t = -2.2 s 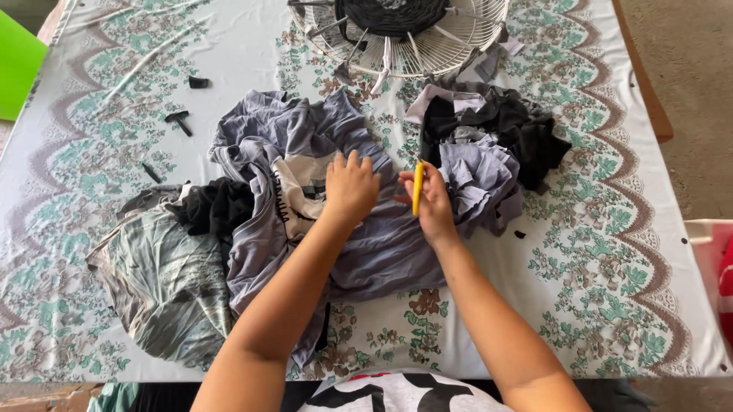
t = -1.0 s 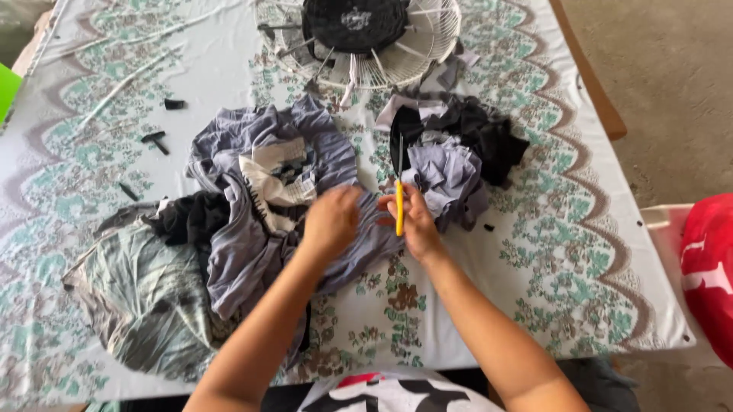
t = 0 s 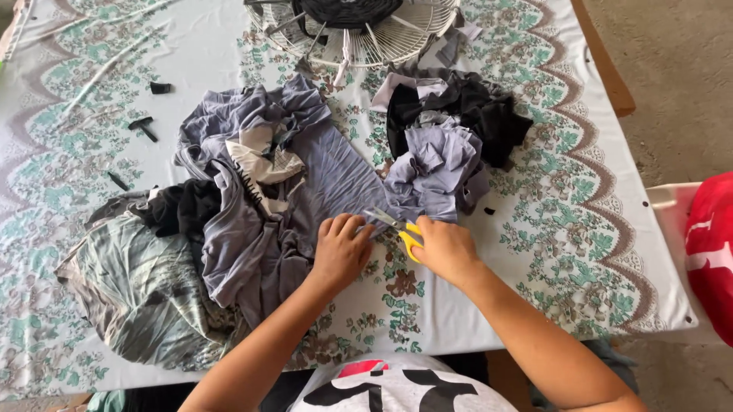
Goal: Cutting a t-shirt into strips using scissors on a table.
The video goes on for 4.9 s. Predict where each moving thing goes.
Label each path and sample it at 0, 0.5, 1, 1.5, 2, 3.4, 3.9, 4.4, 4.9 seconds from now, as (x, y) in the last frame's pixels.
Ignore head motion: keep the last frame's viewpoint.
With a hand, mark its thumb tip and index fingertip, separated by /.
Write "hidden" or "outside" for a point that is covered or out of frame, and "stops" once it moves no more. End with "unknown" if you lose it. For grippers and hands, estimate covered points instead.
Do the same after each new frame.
yellow-handled scissors: (400, 228) (436, 219) (417, 257) (405, 242) (408, 247) (399, 251) (398, 245) (400, 247) (396, 241)
left hand: (372, 240)/(373, 228) (372, 234)/(368, 228) (374, 227)/(372, 227) (376, 221)/(373, 225) (376, 222)/(390, 208) (377, 238)/(394, 217) stops
right hand: (413, 249)/(426, 232) (439, 218)/(437, 227) (423, 261)/(423, 270) (409, 246)/(409, 252) (411, 255)/(412, 252) (397, 263)/(403, 255) (393, 259)/(400, 248) (396, 256)/(400, 248) (389, 253)/(396, 246)

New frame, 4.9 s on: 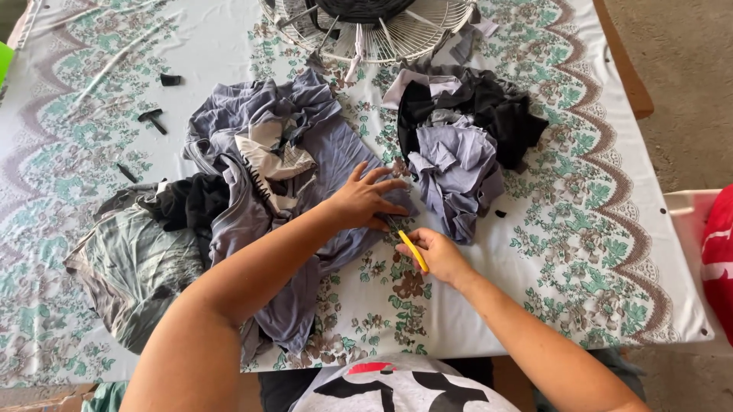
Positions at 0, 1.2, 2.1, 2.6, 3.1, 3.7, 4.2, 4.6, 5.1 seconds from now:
yellow-handled scissors: (403, 236) (398, 221) (401, 224) (400, 212) (404, 224) (404, 227) (393, 221) (393, 216) (390, 205)
left hand: (384, 231)/(405, 211) (407, 270)/(396, 225) (413, 281)/(406, 235) (401, 272)/(408, 231) (405, 283)/(404, 231) (408, 299)/(410, 238) (410, 302)/(410, 242) (410, 293)/(411, 242) (409, 296)/(415, 238)
right hand: (397, 248)/(403, 241) (395, 230)/(403, 220) (400, 236)/(413, 224) (396, 219)/(409, 210) (402, 233)/(413, 223) (400, 239)/(415, 225) (388, 229)/(403, 220) (388, 226)/(403, 216) (383, 210)/(399, 202)

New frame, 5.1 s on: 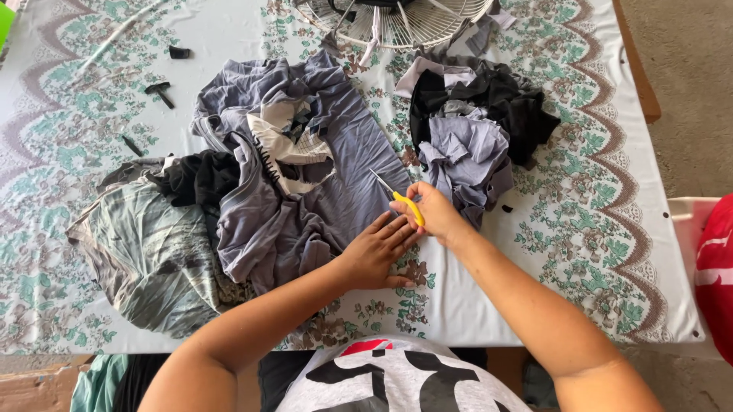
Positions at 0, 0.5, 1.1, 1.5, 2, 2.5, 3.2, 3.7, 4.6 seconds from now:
yellow-handled scissors: (397, 197) (399, 202) (405, 223) (403, 218) (407, 215) (410, 229) (400, 215) (402, 205) (404, 226)
purple-gray printed t-shirt: (302, 173) (300, 178) (304, 179) (306, 181) (304, 183) (306, 184) stops
left hand: (413, 287)/(421, 231) (396, 266)/(405, 214) (408, 295)/(419, 242) (410, 294)/(418, 244) (408, 284)/(419, 235) (408, 286)/(414, 237) (411, 286)/(412, 239) (412, 288)/(421, 236) (404, 279)/(412, 232)
right hand: (391, 202)/(406, 195) (396, 207)/(408, 202) (401, 232)/(417, 222) (399, 226)/(415, 217) (404, 221)/(419, 212) (405, 239)/(421, 230) (395, 222)/(411, 216) (394, 211)/(409, 206) (398, 233)/(414, 226)

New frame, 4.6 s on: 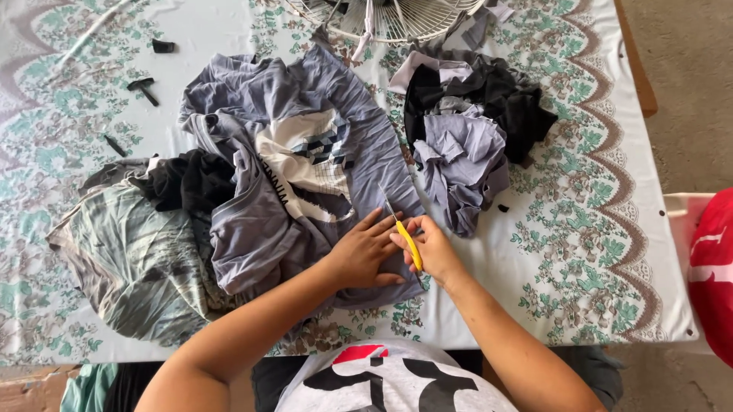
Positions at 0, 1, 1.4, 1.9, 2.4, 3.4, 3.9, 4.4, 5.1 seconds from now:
yellow-handled scissors: (400, 228) (396, 216) (398, 212) (393, 211) (392, 207) (394, 198) (395, 207) stops
left hand: (401, 283)/(409, 235) (404, 289)/(411, 243) (405, 290)/(414, 239) (394, 257)/(397, 212) (393, 267)/(404, 224) (396, 267)/(403, 221) (393, 264)/(403, 222) (394, 273)/(405, 230) (374, 200)/(380, 187)
right hand: (394, 235)/(409, 228) (389, 223)/(406, 216) (392, 219)/(407, 212) (387, 217)/(403, 210) (385, 215)/(401, 209) (387, 201)/(403, 195) (389, 212)/(403, 208) stops

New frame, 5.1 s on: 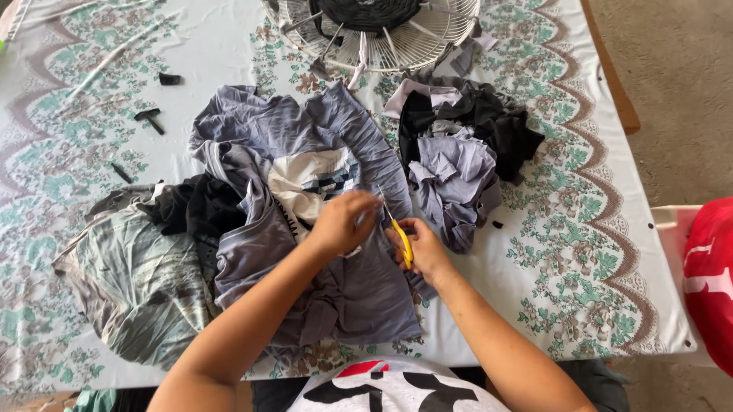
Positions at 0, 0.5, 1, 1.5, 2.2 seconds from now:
left hand: (373, 215)/(379, 202) (342, 213)/(322, 184) (377, 168)/(371, 141) (383, 170)/(373, 134) (387, 280)/(383, 231)

